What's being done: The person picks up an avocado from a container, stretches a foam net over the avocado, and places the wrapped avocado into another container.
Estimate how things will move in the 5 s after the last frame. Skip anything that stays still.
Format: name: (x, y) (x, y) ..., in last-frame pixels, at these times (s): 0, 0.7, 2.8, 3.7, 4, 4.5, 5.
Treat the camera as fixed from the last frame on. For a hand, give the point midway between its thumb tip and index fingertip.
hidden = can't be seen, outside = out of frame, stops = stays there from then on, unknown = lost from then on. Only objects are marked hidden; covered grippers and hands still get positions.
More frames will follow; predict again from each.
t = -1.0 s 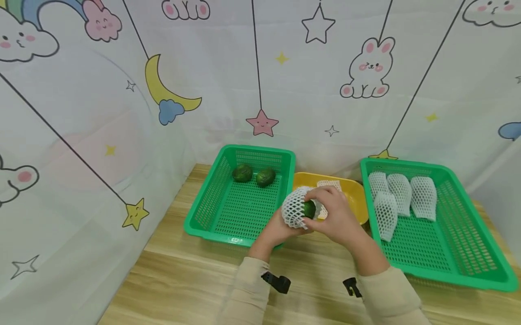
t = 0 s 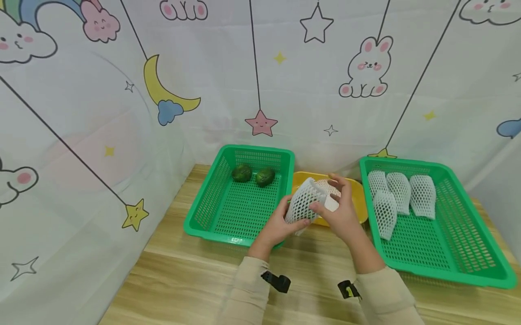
green avocado: (304, 205) (343, 180) (409, 220) stops
white foam net: (305, 202) (343, 180) (409, 220) stops
green avocado: (265, 177) (265, 177) (265, 177) (270, 182) (275, 183) (320, 208) (328, 237)
right hand: (312, 191) (341, 176) (365, 218) stops

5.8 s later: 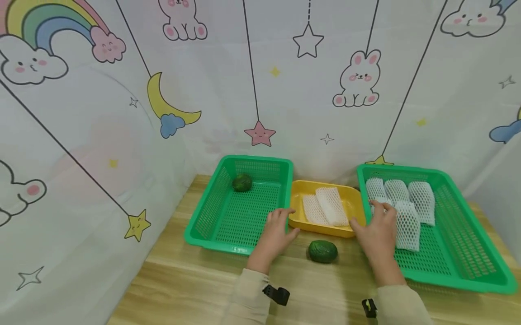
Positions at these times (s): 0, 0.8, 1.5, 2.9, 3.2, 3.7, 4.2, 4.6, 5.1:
green avocado: (322, 252) (322, 252) (322, 252) (321, 244) (341, 195) (338, 209) (312, 210) (306, 207) (306, 211)
white foam net: (331, 206) (316, 188) (313, 218) (301, 211) (301, 211) (302, 216) (298, 215) (295, 213) (296, 217)
left hand: (292, 217) (291, 212) (307, 223) (291, 216) (293, 216) (293, 223) (295, 220) stops
right hand: (346, 206) (322, 199) (312, 216) (318, 235) (340, 199) (331, 202) (310, 209) (303, 205) (306, 205)

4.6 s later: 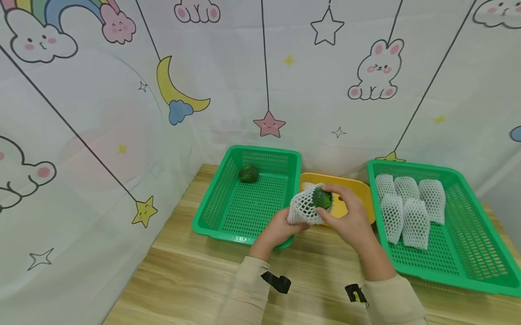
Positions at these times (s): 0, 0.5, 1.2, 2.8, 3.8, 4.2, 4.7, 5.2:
green avocado: (317, 201) (317, 206) (302, 215) hidden (445, 231) stops
white foam net: (304, 207) (305, 211) (299, 221) hidden (445, 231) stops
green avocado: (248, 173) (248, 173) (248, 173) (248, 173) (248, 173) (249, 174) (250, 174) (253, 186)
left hand: (304, 216) (306, 217) (294, 200) (295, 200) (297, 205) (279, 168) (248, 173) (253, 183)
right hand: (314, 200) (317, 200) (300, 197) unknown

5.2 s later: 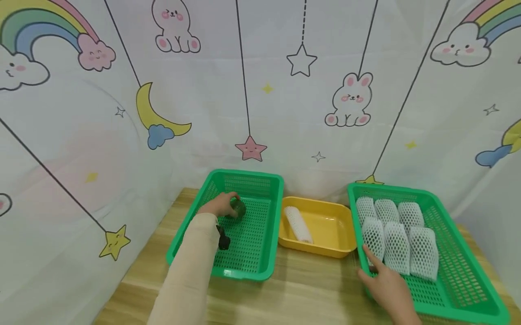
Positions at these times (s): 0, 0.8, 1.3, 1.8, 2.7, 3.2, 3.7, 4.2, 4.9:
green avocado: (236, 209) (298, 238) (316, 271) (311, 276) (311, 276) (314, 272) (318, 217) (309, 228) (293, 248)
white foam net: (298, 225) (298, 225) (298, 225) (298, 225) (290, 245) (274, 239) (283, 242) (285, 250) (282, 254)
left hand: (236, 205) (292, 236) (310, 265) (283, 242) (288, 238) (275, 235) (282, 243) stops
right hand: (355, 254) (353, 252) (353, 252) (331, 230) (299, 249) (310, 268) (320, 221) (306, 225) (289, 246)

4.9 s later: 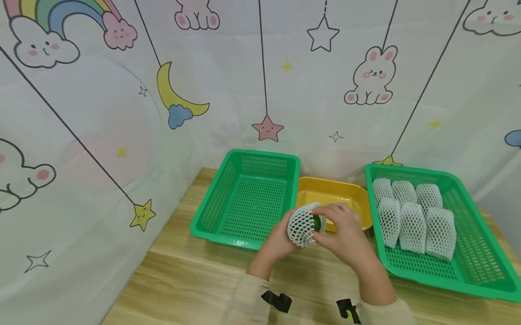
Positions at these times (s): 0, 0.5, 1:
green avocado: (309, 225) (307, 220) (333, 204)
white foam net: (302, 227) (305, 221) (332, 204)
right hand: (306, 223) (313, 212) (327, 202)

